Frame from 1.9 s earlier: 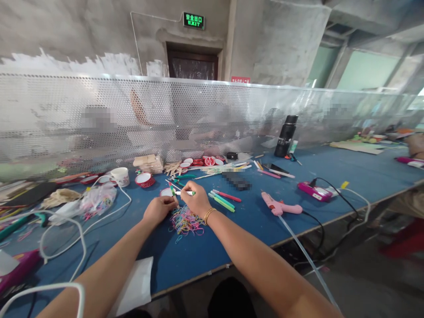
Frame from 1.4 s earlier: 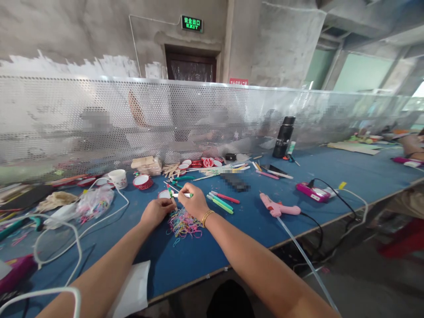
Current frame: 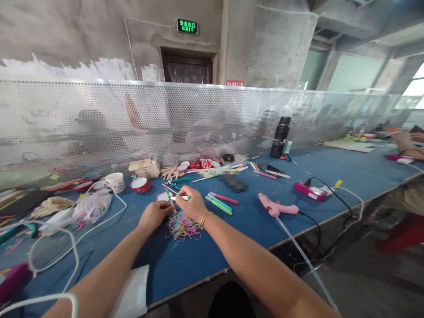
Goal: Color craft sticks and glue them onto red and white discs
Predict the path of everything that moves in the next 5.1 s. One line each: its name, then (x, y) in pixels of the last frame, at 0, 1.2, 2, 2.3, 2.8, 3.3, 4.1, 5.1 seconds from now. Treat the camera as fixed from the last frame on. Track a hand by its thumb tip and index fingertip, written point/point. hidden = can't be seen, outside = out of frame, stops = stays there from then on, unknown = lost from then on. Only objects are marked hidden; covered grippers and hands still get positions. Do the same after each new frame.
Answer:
white marker with green end: (180, 198) (180, 197) (180, 198) (180, 197) (180, 198) (180, 197) (181, 197) (227, 172)
right hand: (179, 196)/(180, 200) (178, 196)/(179, 199) (178, 196)/(179, 200) (179, 196)/(179, 199) (178, 196)/(179, 199) (179, 196)/(180, 199) (179, 196)/(180, 199) (221, 172)/(220, 172)

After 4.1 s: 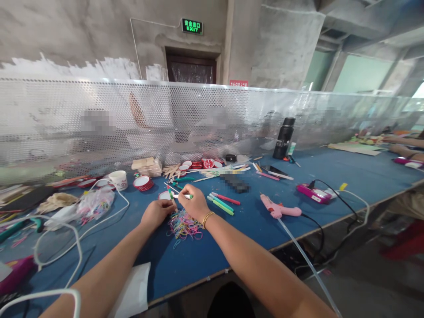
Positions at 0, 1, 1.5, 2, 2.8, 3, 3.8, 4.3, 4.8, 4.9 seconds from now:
white marker with green end: (183, 196) (229, 172) (237, 179) (237, 165) (184, 198) stops
right hand: (181, 194)/(182, 198) (223, 172)/(222, 171) (239, 180)/(236, 177) (232, 164)/(232, 161) (182, 197)/(182, 201) stops

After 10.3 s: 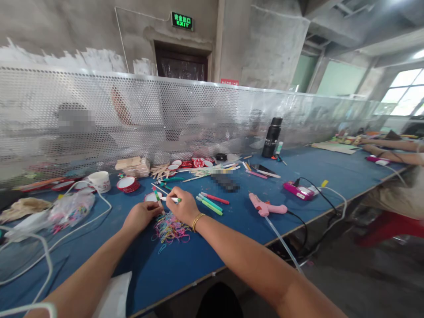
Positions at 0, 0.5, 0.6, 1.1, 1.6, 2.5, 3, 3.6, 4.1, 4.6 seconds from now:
right hand: (169, 198)/(169, 201) (168, 197)/(168, 199) (167, 198)/(168, 199) (168, 192)/(166, 192) (168, 194)/(171, 193) (171, 195)/(172, 195) (172, 193)/(173, 193) (166, 193)/(167, 194) (173, 192)/(174, 194) (170, 198)/(171, 200)

